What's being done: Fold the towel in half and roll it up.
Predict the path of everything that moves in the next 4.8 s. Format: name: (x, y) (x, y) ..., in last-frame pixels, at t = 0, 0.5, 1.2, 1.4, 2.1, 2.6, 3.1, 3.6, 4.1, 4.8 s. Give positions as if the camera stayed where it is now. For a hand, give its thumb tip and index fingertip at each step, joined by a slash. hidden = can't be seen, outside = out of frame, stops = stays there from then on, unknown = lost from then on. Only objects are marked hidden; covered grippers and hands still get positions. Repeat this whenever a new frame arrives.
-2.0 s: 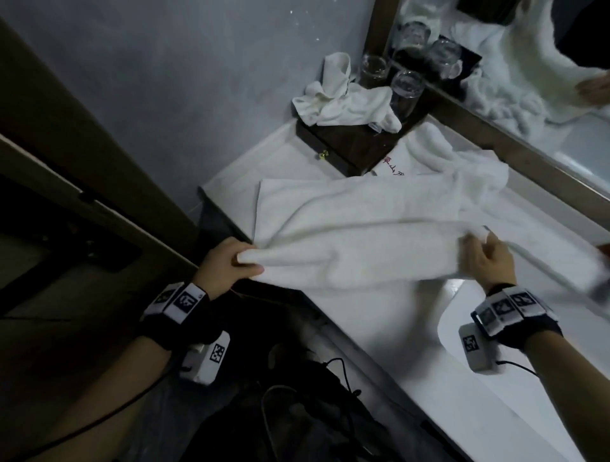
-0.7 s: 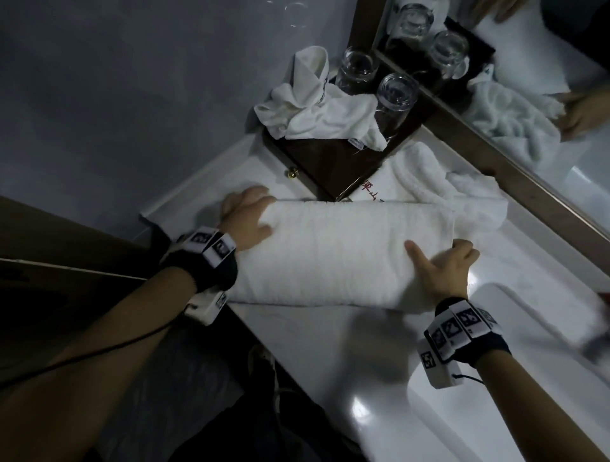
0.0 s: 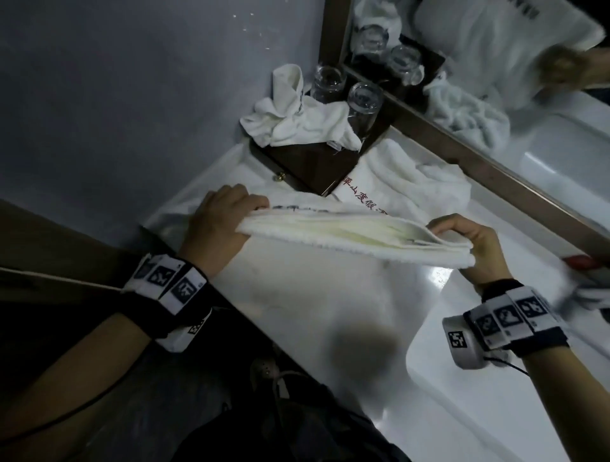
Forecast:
white towel with red lettering: (353, 233) (301, 274) (306, 275) (304, 277) (309, 274) (311, 275) (314, 273) (319, 296) (327, 257) (327, 256)
left hand: (248, 226)/(261, 206) (240, 277)/(228, 252) (213, 273)/(190, 256) (256, 293)/(254, 255) (229, 297)/(288, 273) (267, 311)/(288, 277) (246, 278)/(283, 248) (232, 281)/(262, 262) (250, 159)/(243, 154) (226, 274)/(206, 270)
right hand: (428, 256)/(428, 238) (395, 312)/(386, 304) (374, 318)/(366, 305) (380, 287)/(384, 304) (364, 347)/(358, 307) (332, 330)/(353, 294) (387, 313)/(373, 276) (411, 322)/(398, 318) (450, 219)/(452, 229) (406, 301)/(417, 307)

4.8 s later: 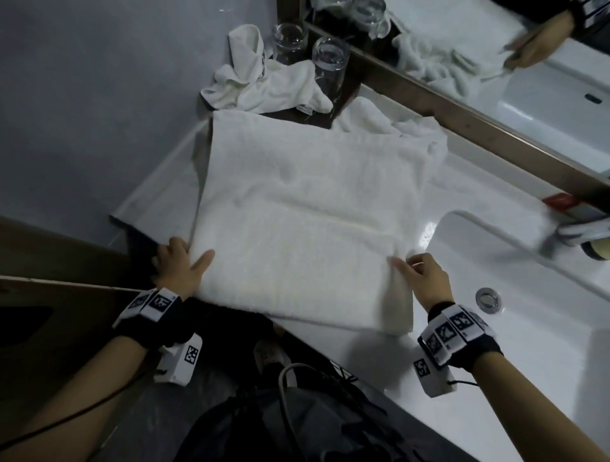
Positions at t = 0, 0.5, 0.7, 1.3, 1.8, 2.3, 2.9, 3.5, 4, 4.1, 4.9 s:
white towel with red lettering: (310, 224) (305, 238) (305, 238) (308, 234) (309, 233) (310, 237) (319, 204) (312, 221) (311, 248) (312, 251) (306, 256)
left hand: (209, 255)/(188, 254) (192, 273)/(179, 265) (192, 273)/(174, 259) (249, 149)/(255, 124) (251, 135)/(247, 131) (245, 146)/(245, 139) (242, 124)/(247, 98) (208, 166)/(211, 164) (201, 290)/(206, 274) (203, 297)/(209, 283) (200, 284)/(189, 277)
right hand: (393, 258)/(406, 263) (401, 293)/(413, 295) (410, 265)/(417, 270) (392, 186)/(410, 165) (415, 154)/(422, 153) (415, 161)/(423, 161) (439, 124)/(447, 130) (442, 172)/(443, 166) (419, 269)/(424, 275) (411, 283)/(419, 281) (401, 293)/(415, 294)

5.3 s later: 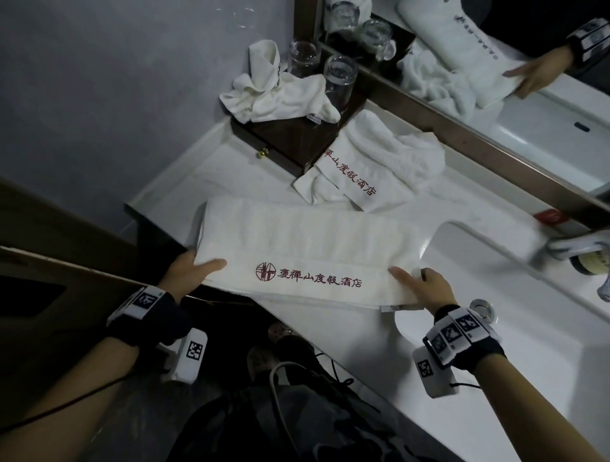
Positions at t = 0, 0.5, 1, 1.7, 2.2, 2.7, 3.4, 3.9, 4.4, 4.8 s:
white towel with red lettering: (310, 252) (315, 232) (295, 225) (272, 234) (273, 240) (296, 258) (301, 262) (300, 259) (300, 260) (311, 287)
left hand: (223, 259)/(218, 253) (220, 218)/(219, 201) (185, 177)/(193, 180) (281, 281)/(287, 246) (343, 348)/(314, 293) (327, 362)/(338, 317) (316, 338)/(305, 323) (331, 376)/(333, 337) (322, 339)/(317, 306) (331, 350)/(319, 319)
right hand: (390, 266)/(409, 283) (400, 244)/(402, 223) (401, 264)/(376, 266) (329, 309)/(321, 292) (340, 334)/(321, 292) (395, 314)/(363, 301) (357, 281)/(358, 276) (347, 276)/(357, 252) (367, 301)/(341, 282) (372, 306)/(355, 277)

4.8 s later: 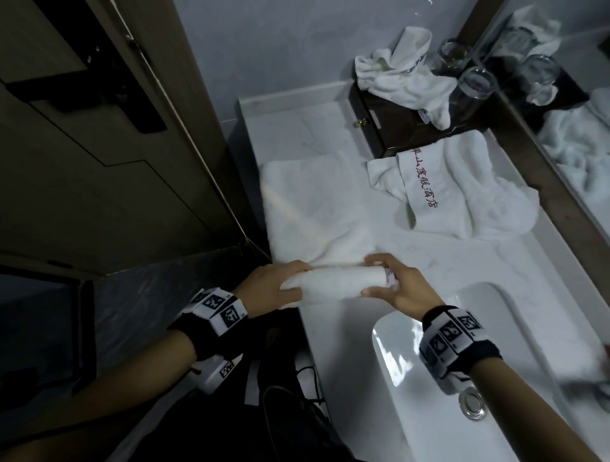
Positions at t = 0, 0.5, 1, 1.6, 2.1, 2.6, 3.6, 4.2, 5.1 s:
white towel with red lettering: (322, 238) (318, 229) (321, 225) (321, 228) (318, 220) (304, 223) (288, 181) (311, 100) (316, 97)
left hand: (302, 293)/(311, 269) (297, 281)/(310, 265) (297, 270)/(309, 233) (280, 253)/(296, 227) (296, 223)/(310, 197) (308, 209)/(312, 179) (293, 204)/(278, 144) (279, 89)/(286, 96) (296, 125)/(291, 123)
right hand: (362, 291)/(365, 260) (354, 239)/(371, 241) (360, 271)/(354, 236) (349, 231)/(366, 248) (347, 217)/(357, 251) (321, 226)/(327, 217) (296, 168)/(313, 179) (325, 93)/(338, 127) (333, 102)/(336, 123)

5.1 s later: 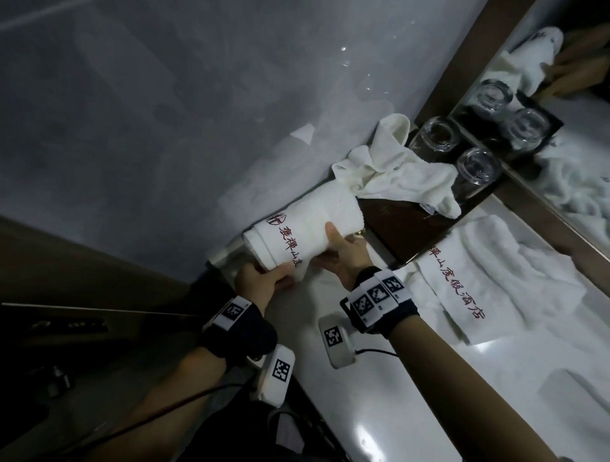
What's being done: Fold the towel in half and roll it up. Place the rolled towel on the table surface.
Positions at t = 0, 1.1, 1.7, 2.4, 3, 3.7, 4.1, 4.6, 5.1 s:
white towel with red lettering: (496, 278) (494, 279) (452, 362) (419, 402) (417, 389) (437, 409) (421, 391) (416, 382) (443, 391)
left hand: (292, 268)/(283, 262) (382, 304)/(384, 307) (418, 359)/(409, 314) (351, 430)/(357, 424) outside/(356, 424) outside/(388, 422) (388, 461)/(377, 451) (331, 421)/(339, 411) (450, 451)/(441, 424)
right hand: (324, 226)/(329, 236) (456, 301)/(475, 284) (484, 322)/(465, 315) (507, 319)/(486, 325) (423, 420)/(424, 368) (442, 399)/(421, 394) (458, 324)/(457, 303) (442, 419)/(446, 399) (428, 456)/(429, 381)

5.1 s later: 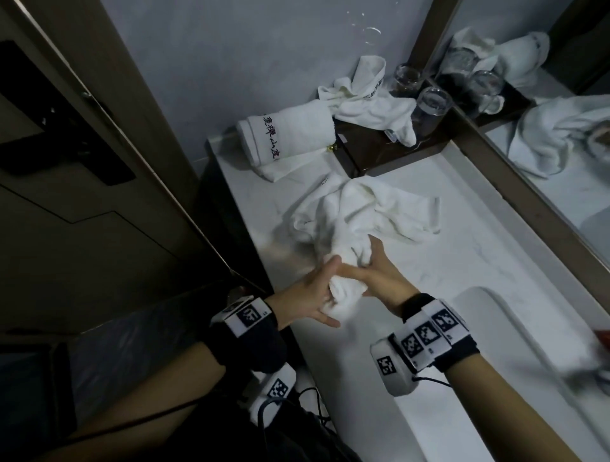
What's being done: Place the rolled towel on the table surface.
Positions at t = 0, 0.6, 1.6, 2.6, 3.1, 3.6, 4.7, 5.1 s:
white towel with red lettering: (355, 227) (361, 241) (328, 225) (317, 268) (313, 306) (323, 309) (337, 307) (347, 258)
left hand: (344, 254)/(352, 264) (317, 232)/(308, 198) (319, 278)/(316, 264) (239, 320)/(247, 322) (238, 357)/(224, 329) (248, 380)/(262, 363) (219, 270)/(230, 267) (271, 187)/(271, 197)
right hand: (330, 266)/(351, 235) (370, 287)/(376, 263) (346, 238)/(337, 241) (386, 300)/(394, 320) (396, 336)/(389, 315) (410, 364)/(397, 347) (450, 290)/(444, 285) (433, 195)/(436, 213)

